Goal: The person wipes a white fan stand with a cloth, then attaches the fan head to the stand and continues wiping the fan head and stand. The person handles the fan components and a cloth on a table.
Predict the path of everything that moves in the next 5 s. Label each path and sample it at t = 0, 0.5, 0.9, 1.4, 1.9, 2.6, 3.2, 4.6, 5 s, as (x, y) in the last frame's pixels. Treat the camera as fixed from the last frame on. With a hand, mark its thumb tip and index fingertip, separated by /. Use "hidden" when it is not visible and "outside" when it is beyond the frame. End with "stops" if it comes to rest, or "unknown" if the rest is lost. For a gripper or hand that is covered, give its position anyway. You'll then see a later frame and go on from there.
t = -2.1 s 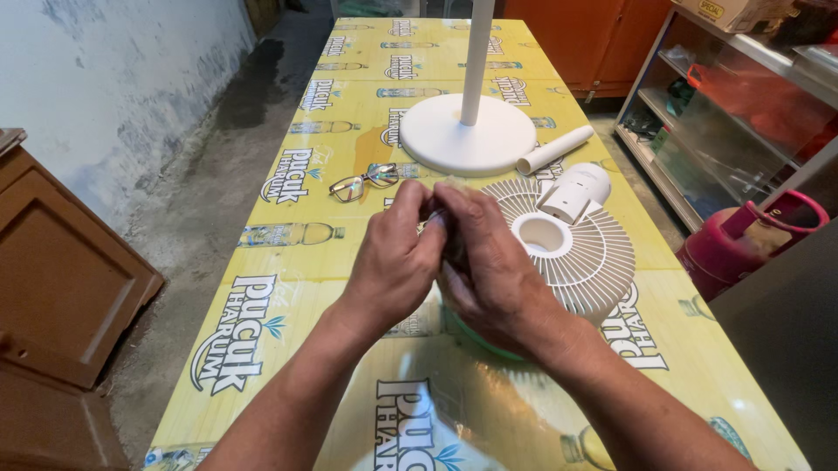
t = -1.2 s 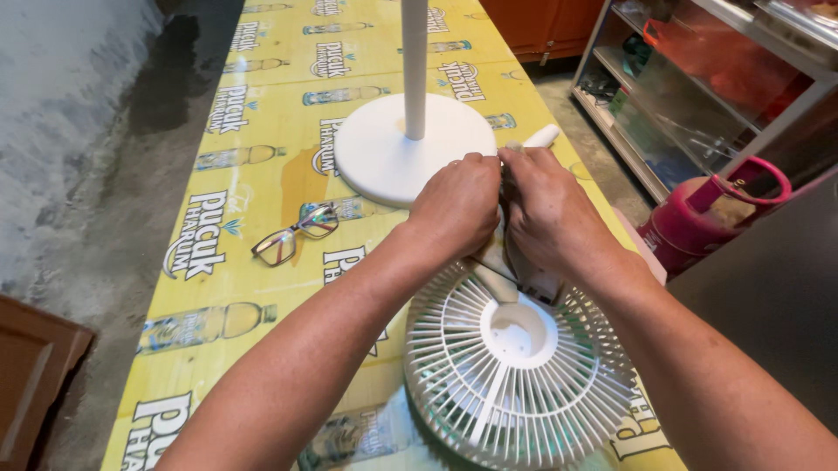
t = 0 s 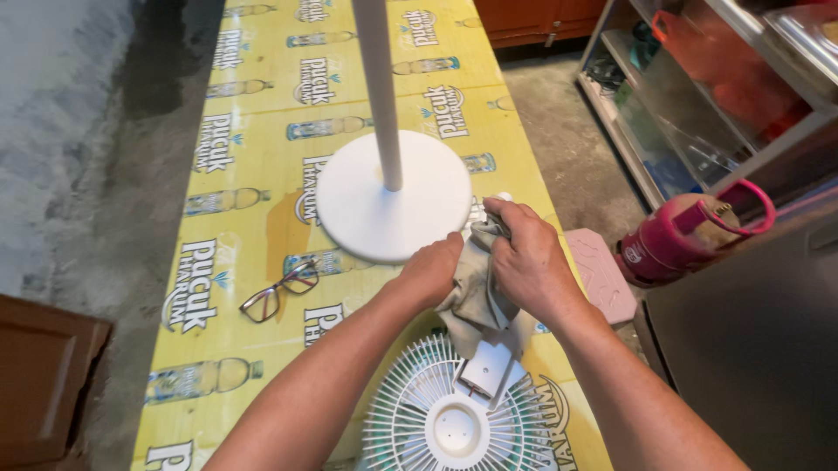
beige cloth: (477, 294) (419, 269) (364, 330) outside outside outside outside outside outside
short white plastic tube: (477, 222) (395, 226) (333, 290) outside outside outside outside outside outside
left hand: (449, 271)/(452, 250) (405, 275)/(389, 267) (367, 388)/(333, 347) outside outside outside outside outside outside
right hand: (507, 241)/(489, 202) (433, 195)/(430, 157) (303, 252)/(329, 194) outside outside outside outside outside outside

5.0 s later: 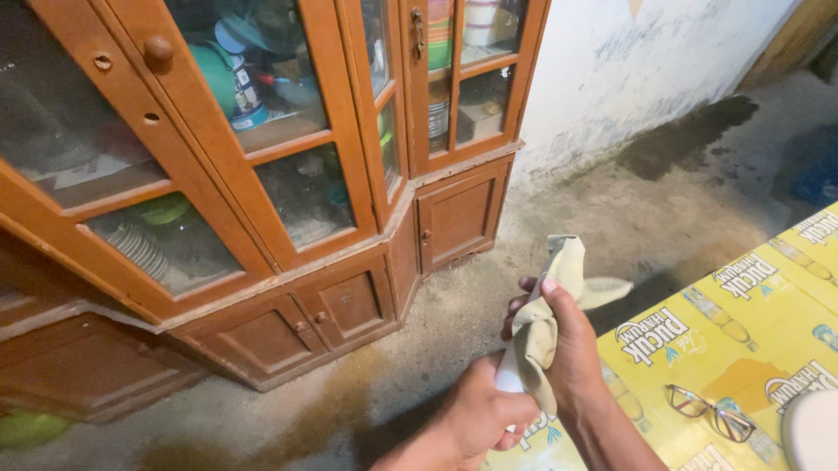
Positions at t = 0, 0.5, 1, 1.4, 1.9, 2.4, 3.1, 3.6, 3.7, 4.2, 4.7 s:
beige cloth: (557, 301) (571, 277) (588, 336) (519, 369) (523, 343) (534, 425) (532, 425) (545, 379) (547, 380) (526, 358) (632, 256)
short white plastic tube: (519, 347) (518, 308) (547, 349) (536, 290) (491, 297) (501, 331) (491, 318) (516, 325) (517, 327) (496, 273) (553, 284)
left hand: (534, 404)/(540, 385) (516, 386)/(498, 369) (526, 401)/(549, 390) (462, 322)/(485, 329) (497, 234)/(492, 241) (501, 257)/(502, 240) (491, 242)/(485, 238) (532, 264)/(525, 264) (537, 264)/(528, 258) (474, 219)/(463, 220) (510, 333)/(501, 303)
right hand: (550, 281)/(524, 282) (573, 273)/(547, 278) (580, 287)/(550, 262) (499, 330)/(491, 306) (481, 360)/(504, 315) (521, 403)/(478, 375) (523, 361)/(479, 361) (529, 293)/(503, 319) (524, 286)/(506, 331) (552, 299)/(521, 316) (648, 218)/(611, 229)

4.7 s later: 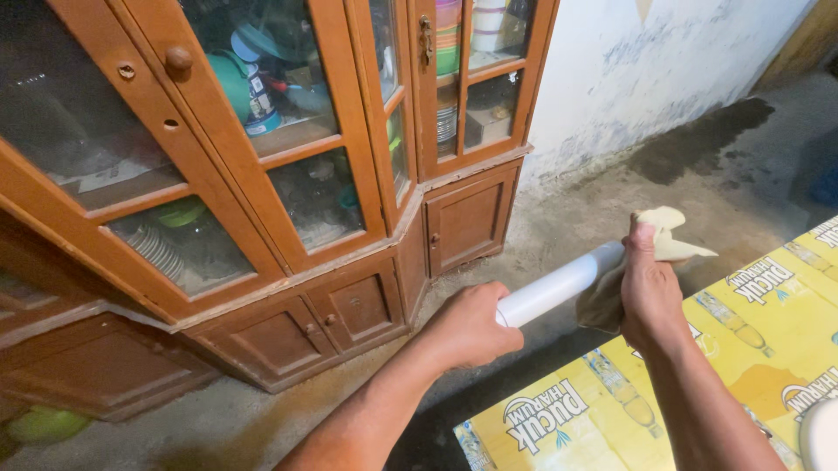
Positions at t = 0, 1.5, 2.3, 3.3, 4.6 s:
beige cloth: (635, 262) (658, 216) (682, 227) (614, 256) (560, 265)
short white plastic tube: (557, 288) (559, 289) (574, 304) (543, 320) (533, 324)
left hand: (513, 335)/(505, 307) (529, 353)/(510, 319) (555, 366)/(526, 331) (523, 320)/(535, 344) (522, 199)/(531, 207)
right hand: (651, 224)/(614, 235) (622, 207)/(606, 214) (644, 216)/(626, 223) (575, 254)/(566, 254) (562, 266)/(525, 282)

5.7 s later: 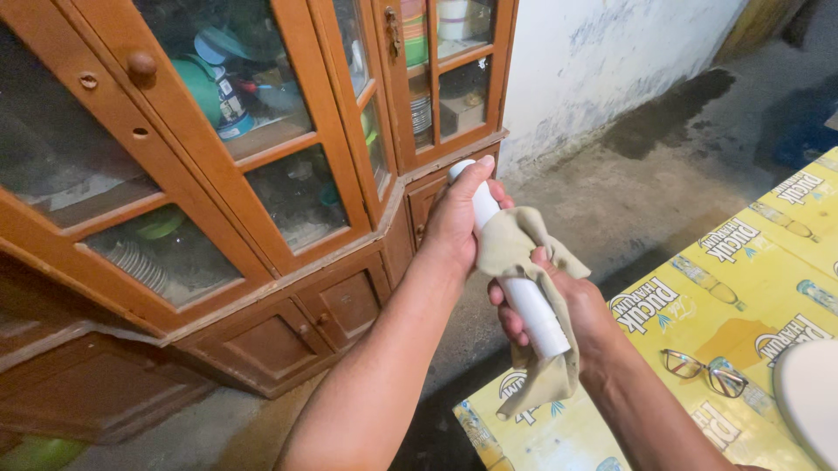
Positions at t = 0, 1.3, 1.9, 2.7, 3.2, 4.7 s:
beige cloth: (530, 268) (531, 298) (531, 326) (521, 283) (570, 251) (556, 266)
short white plastic tube: (511, 268) (493, 281) (510, 289) (491, 237) (542, 288) hidden
left hand: (486, 159)/(488, 180) (483, 195)/(475, 200) (496, 203)/(494, 208) (498, 183)/(498, 194) (527, 284)/(533, 278) (551, 344)/(543, 318)
right hand: (539, 247)/(500, 276) (520, 262)/(488, 302) (522, 271)/(498, 294) (520, 277)/(495, 295) (586, 215)/(567, 210) (561, 227)/(540, 237)

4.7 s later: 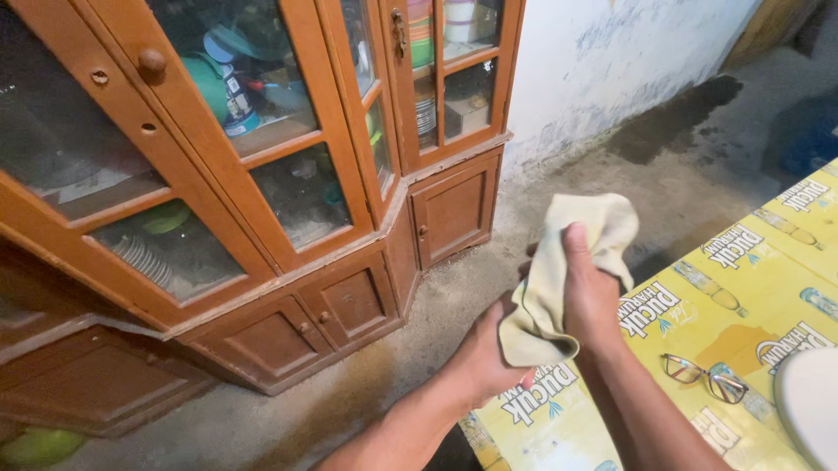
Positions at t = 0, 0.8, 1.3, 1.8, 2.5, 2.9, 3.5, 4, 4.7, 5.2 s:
beige cloth: (563, 268) (628, 250) (567, 281) (590, 239) (586, 264) (600, 263) (541, 291) (540, 306) (531, 323) (573, 337)
short white plastic tube: hidden (526, 283) (531, 274) (568, 320) (545, 309) (554, 269) (511, 275) (480, 260) (490, 253) (530, 296)
left hand: (559, 347)/(550, 320) (530, 337)/(511, 336) (524, 336)/(502, 291) (561, 389)/(568, 368) (548, 363)/(548, 347) (510, 288)/(501, 287) (513, 230)/(521, 220) (485, 210)/(463, 208) (495, 205)/(484, 211) (574, 237)/(557, 243)
right hand: (569, 229)/(547, 239) (674, 207)/(643, 215) (512, 271)/(509, 272) (615, 237)/(596, 209) (553, 243)/(556, 238) (534, 252)/(526, 259) (500, 302)/(491, 318) (493, 338)/(511, 303) (494, 317)/(503, 324) (591, 275)/(566, 283)

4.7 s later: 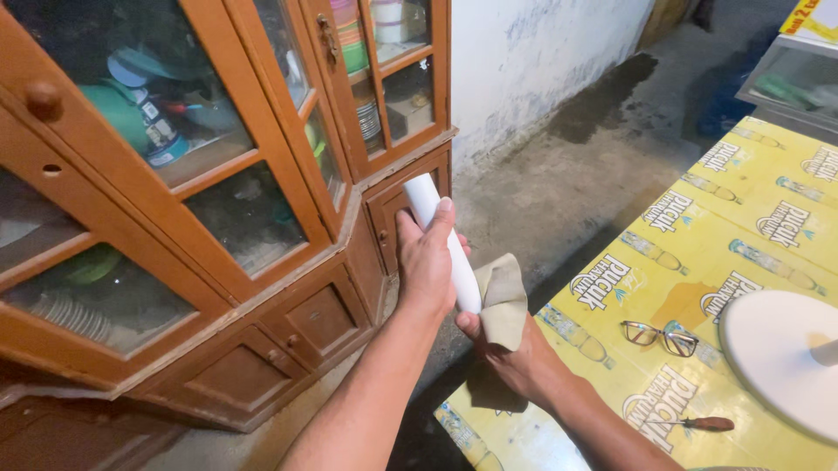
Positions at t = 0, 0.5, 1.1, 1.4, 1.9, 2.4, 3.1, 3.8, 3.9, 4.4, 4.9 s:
beige cloth: (503, 311) (544, 319) (604, 379) (627, 432) outside (594, 439) stops
short white plastic tube: (448, 251) (493, 288) (567, 342) (593, 372) (643, 419) outside outside outside outside outside outside
left hand: (445, 202)/(436, 210) (526, 224)/(512, 231) (627, 296)/(606, 284) (662, 334)/(637, 306) (723, 382)/(692, 351) outside/(814, 418) outside outside outside outside outside
right hand: (462, 315)/(473, 320) (547, 259)/(526, 270) (621, 316)/(628, 331) (645, 359)/(654, 364) (654, 446)/(666, 446) outside/(794, 443) outside outside outside outside outside

